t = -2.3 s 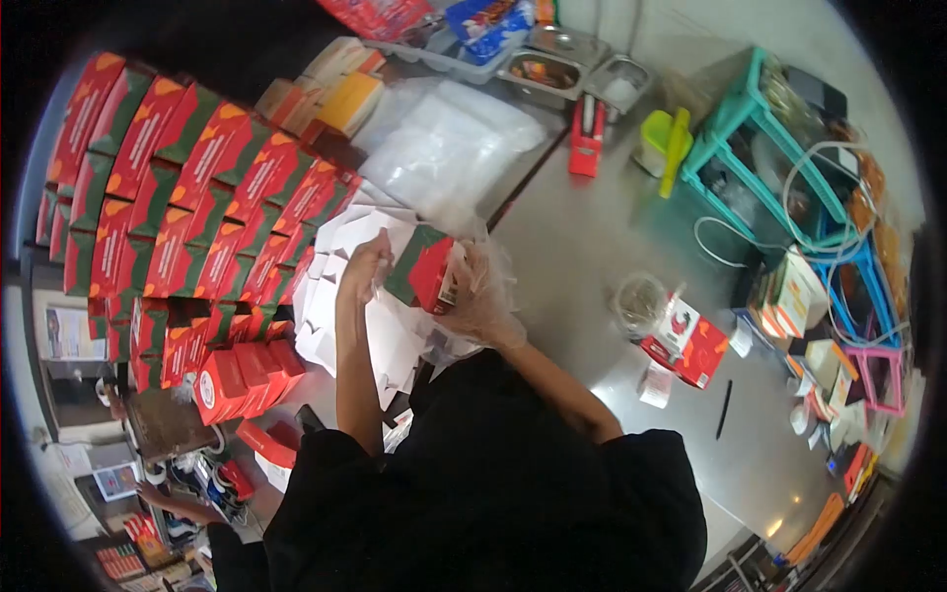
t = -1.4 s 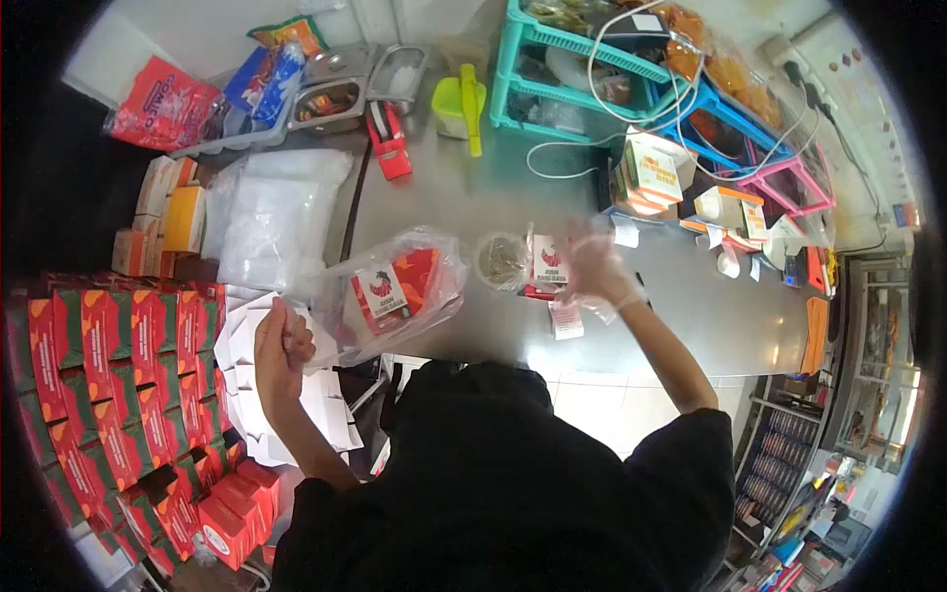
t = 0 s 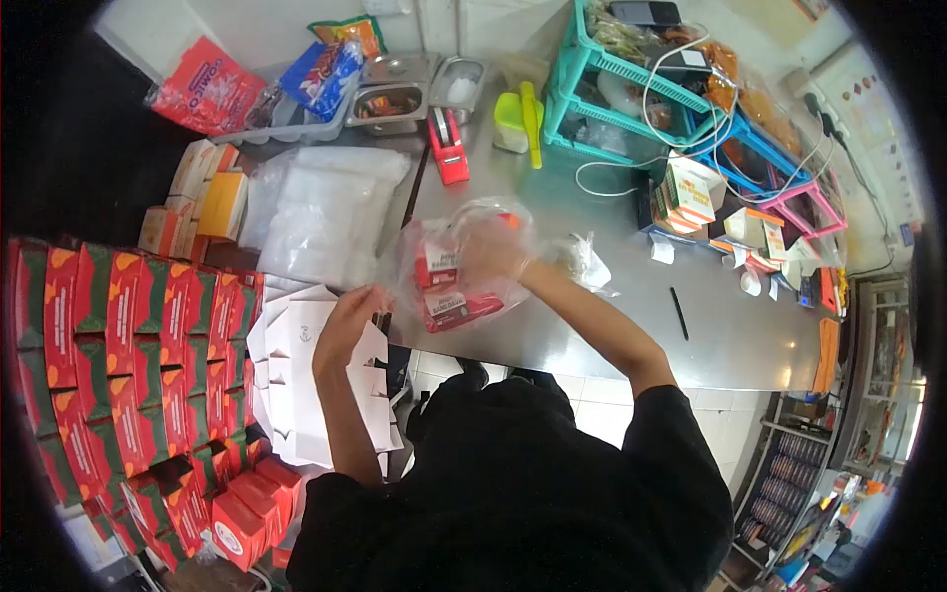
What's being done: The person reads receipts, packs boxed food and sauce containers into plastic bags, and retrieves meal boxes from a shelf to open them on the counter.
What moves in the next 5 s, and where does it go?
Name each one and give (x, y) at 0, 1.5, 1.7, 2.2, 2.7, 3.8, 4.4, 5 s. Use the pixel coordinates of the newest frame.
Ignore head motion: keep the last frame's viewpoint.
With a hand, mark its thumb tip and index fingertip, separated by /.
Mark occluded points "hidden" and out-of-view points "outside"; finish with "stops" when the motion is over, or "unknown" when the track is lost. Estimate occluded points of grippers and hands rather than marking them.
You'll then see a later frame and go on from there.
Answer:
red and green meal box: (460, 249) (459, 273) stops
clear plastic carrier bag: (451, 269) (463, 294) (469, 290) (462, 256) (436, 284) (452, 275) (455, 260) (488, 220)
left hand: (381, 288)/(388, 307) (368, 241)/(383, 274) (380, 222)/(393, 253) (349, 247)/(379, 262) (321, 262)/(356, 280) (327, 260)/(358, 269) (357, 258)/(390, 263) (626, 161)/(612, 166)
right hand: (467, 282)/(455, 246) (602, 143)/(613, 147) (636, 172)/(626, 171) (407, 303)/(404, 295) (498, 228)/(487, 222) (609, 168)/(610, 170) (464, 241)/(468, 235) (646, 220)/(634, 220)

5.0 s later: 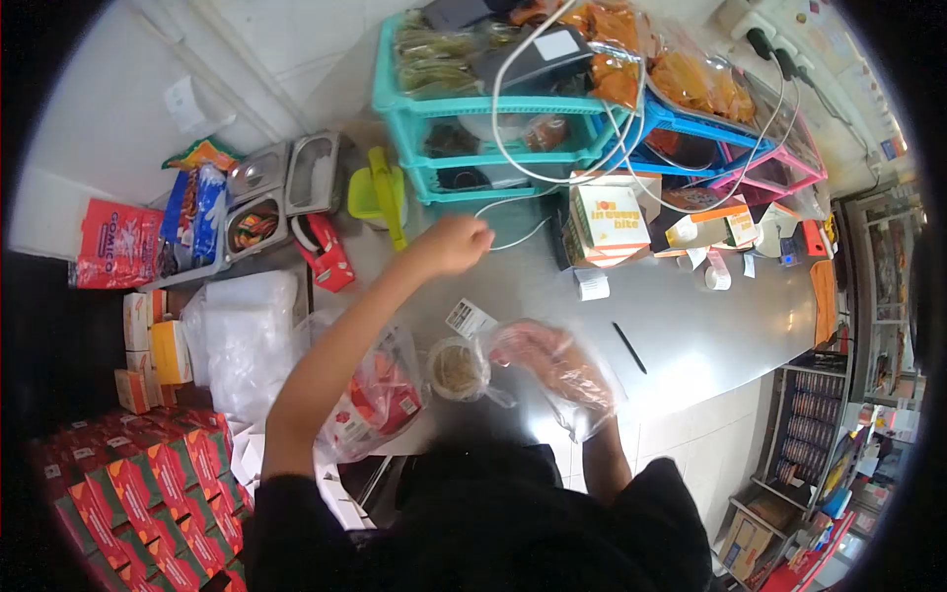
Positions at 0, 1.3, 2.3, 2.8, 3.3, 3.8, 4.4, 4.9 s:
clear plastic carrier bag: (363, 385) (363, 385) (363, 385) (363, 385) (363, 385) (348, 396) (331, 408) (337, 420)
small clear plastic bag: hidden hidden (520, 210) (538, 230) (560, 229) (605, 256) hidden hidden
left hand: (492, 239)/(479, 246) (506, 186)/(498, 184) (536, 225)/(529, 220) (549, 244)/(543, 245) (511, 217)/(510, 229) (484, 169)/(470, 167) (257, 458)/(259, 454) (258, 488)/(263, 477)
right hand: (511, 345)/(501, 339) (609, 307)/(601, 304) (547, 242)/(548, 233) (550, 258)/(559, 234) (607, 236)/(602, 231) (656, 300)/(646, 285) (334, 452)/(318, 437) (350, 365)/(345, 356)

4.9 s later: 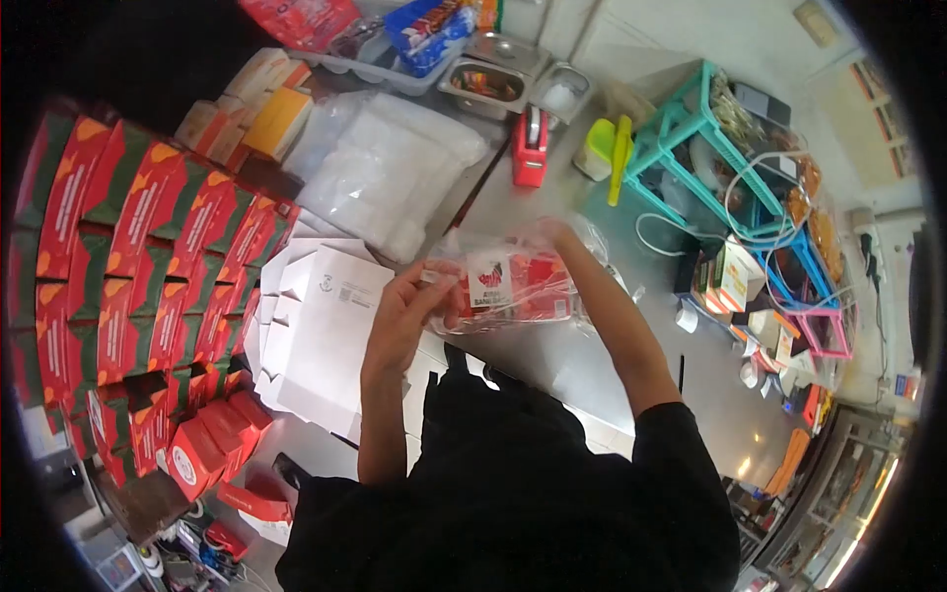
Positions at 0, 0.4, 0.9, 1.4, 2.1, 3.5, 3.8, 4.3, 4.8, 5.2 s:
clear plastic carrier bag: (515, 275) (541, 267) (519, 275) (479, 283) (473, 286) (510, 261) (512, 260) (505, 257) (496, 259) (499, 262)
round sauce container wrapped in plastic: (599, 308) (599, 308) (637, 304) (430, 289) (418, 298) (441, 265) stops
left hand: (448, 276)/(457, 270) (524, 262)/(527, 247) (413, 259)/(429, 277) (387, 263)/(409, 271) (380, 294)/(392, 300) (403, 256)/(410, 235) (448, 288)/(433, 233) (451, 286)/(438, 235) (501, 259)/(499, 238) (514, 278)/(515, 248)
right hand: (512, 246)/(504, 236) (635, 268)/(624, 243) (642, 304)/(652, 274) (410, 301)/(416, 278) (469, 321)/(453, 264) (637, 285)/(639, 230) (562, 302)/(576, 227) (521, 265)/(519, 234) (537, 253)/(545, 228) (502, 261)/(501, 241)

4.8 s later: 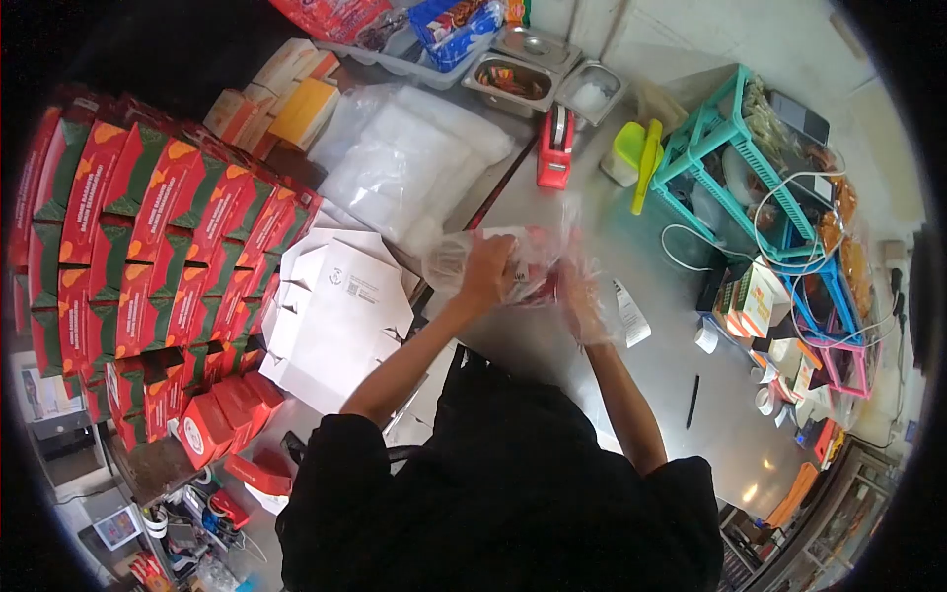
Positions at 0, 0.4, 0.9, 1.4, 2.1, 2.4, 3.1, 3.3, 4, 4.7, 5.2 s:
red and green meal box: (527, 263) (527, 263) (527, 263) (583, 289) (558, 288) (530, 233) (521, 224) stops
clear plastic carrier bag: (506, 263) (511, 267) (523, 273) (588, 301) (550, 311) (538, 252) (529, 252) (531, 247) stops
round sauce container wrapped in plastic: (447, 262) (447, 262) (447, 262) (422, 312) (483, 350) (508, 336) (562, 302) (562, 302) (562, 302) hidden hidden
left hand: (512, 264)/(511, 242) (520, 286)/(522, 256) (526, 306)/(522, 279) (601, 201)/(565, 209) (524, 311)/(527, 302) (521, 264)/(533, 249) (511, 256)/(512, 270) (519, 258)/(515, 257) (521, 245)/(510, 256) (510, 252)/(511, 259) (513, 236)/(510, 231)
right hand: (546, 263)/(557, 236) (517, 265)/(517, 244) (505, 326)/(518, 304) (615, 380)/(643, 348) (626, 295)/(597, 284) (537, 257)/(531, 236) (580, 150)/(583, 157) (596, 94)/(599, 96) (594, 93)/(596, 94) (521, 275)/(522, 267) (527, 252)/(531, 243)

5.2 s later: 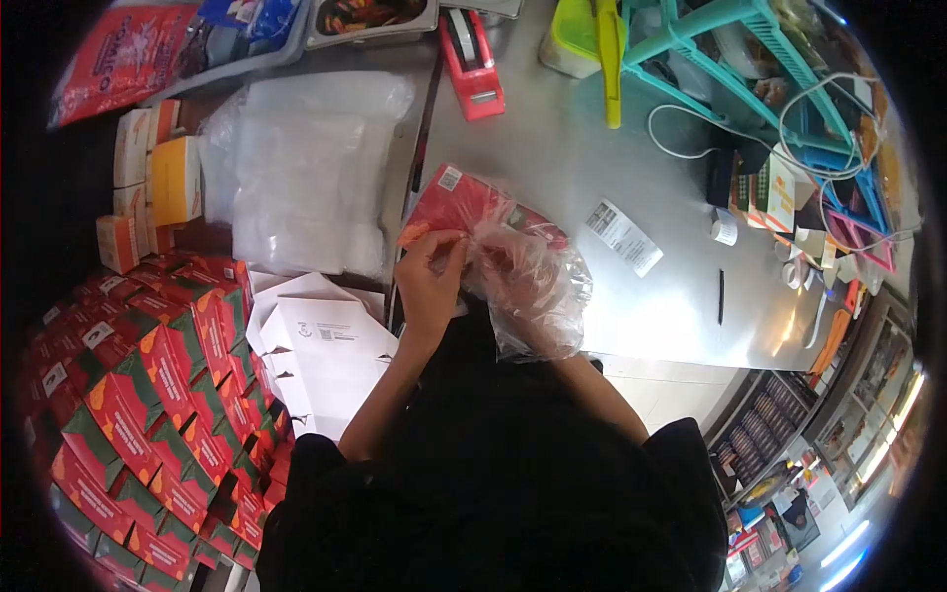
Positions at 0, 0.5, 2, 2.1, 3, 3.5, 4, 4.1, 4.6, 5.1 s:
red and green meal box: (468, 215) (468, 215) (475, 235) (483, 243) (418, 572) (366, 564) (373, 531) hidden hidden hidden
clear plastic carrier bag: (491, 240) (488, 238) (502, 256) (509, 264) (414, 577) (360, 565) (370, 528) (380, 544) hidden hidden
round sauce container wrapped in plastic: hidden hidden (554, 293) (561, 296) (382, 587) (337, 570) hidden hidden hidden hidden
short paper receipt: (624, 238) (624, 238) (624, 238) (610, 220) (402, 385) (379, 451) hidden hidden hidden hidden
left hand: (462, 243)/(455, 236) (463, 245)/(459, 237) (486, 266)/(479, 241) (491, 269)/(478, 240) (392, 586)/(394, 578) (354, 572)/(360, 567) (363, 533)/(364, 538) (380, 546)/(378, 552) (736, 401)/(736, 391) (819, 347)/(814, 336)
right hand: (488, 261)/(489, 243) (483, 253)/(480, 238) (556, 242)/(550, 231) (632, 246)/(640, 224) (430, 448)/(426, 437) (385, 476)/(380, 473) (422, 523)/(416, 520) (455, 507)/(449, 501) (739, 428)/(735, 421) (773, 393)/(769, 391)

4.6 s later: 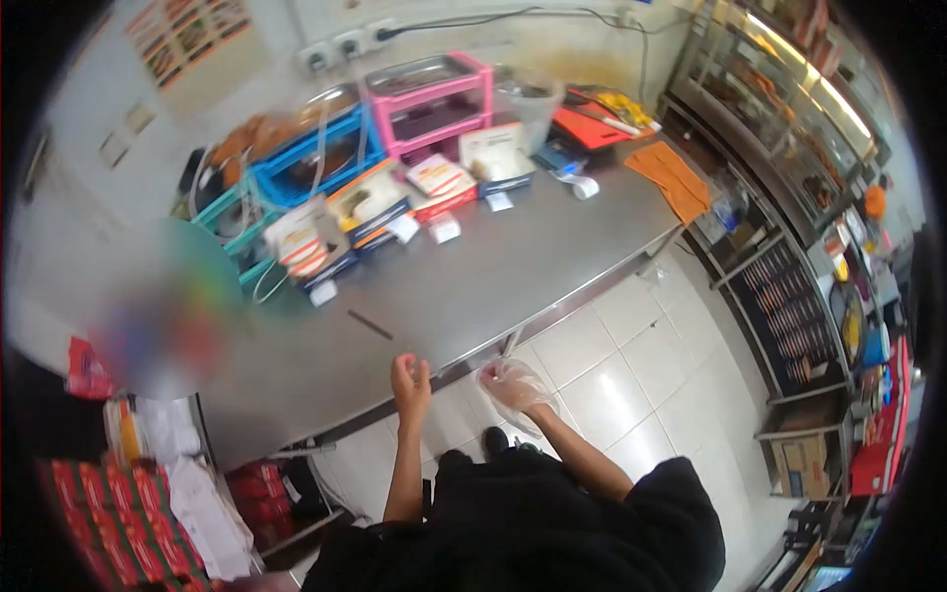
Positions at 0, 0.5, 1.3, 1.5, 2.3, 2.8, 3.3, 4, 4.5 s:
long paper receipt: (580, 185) (580, 185) (587, 204) stops
left hand: (424, 364)/(411, 357) (565, 202)/(562, 207) (600, 214)/(599, 221) (601, 219)/(598, 223) (600, 220)/(579, 189) (597, 220)/(576, 188) unknown
right hand: (485, 376)/(489, 377) (583, 296)/(579, 302) (646, 228)/(648, 233) (626, 213)/(626, 212) (657, 202)/(658, 205) (660, 210)/(661, 211) (657, 217)/(660, 222) (700, 314)/(701, 322) (677, 281)/(678, 287)

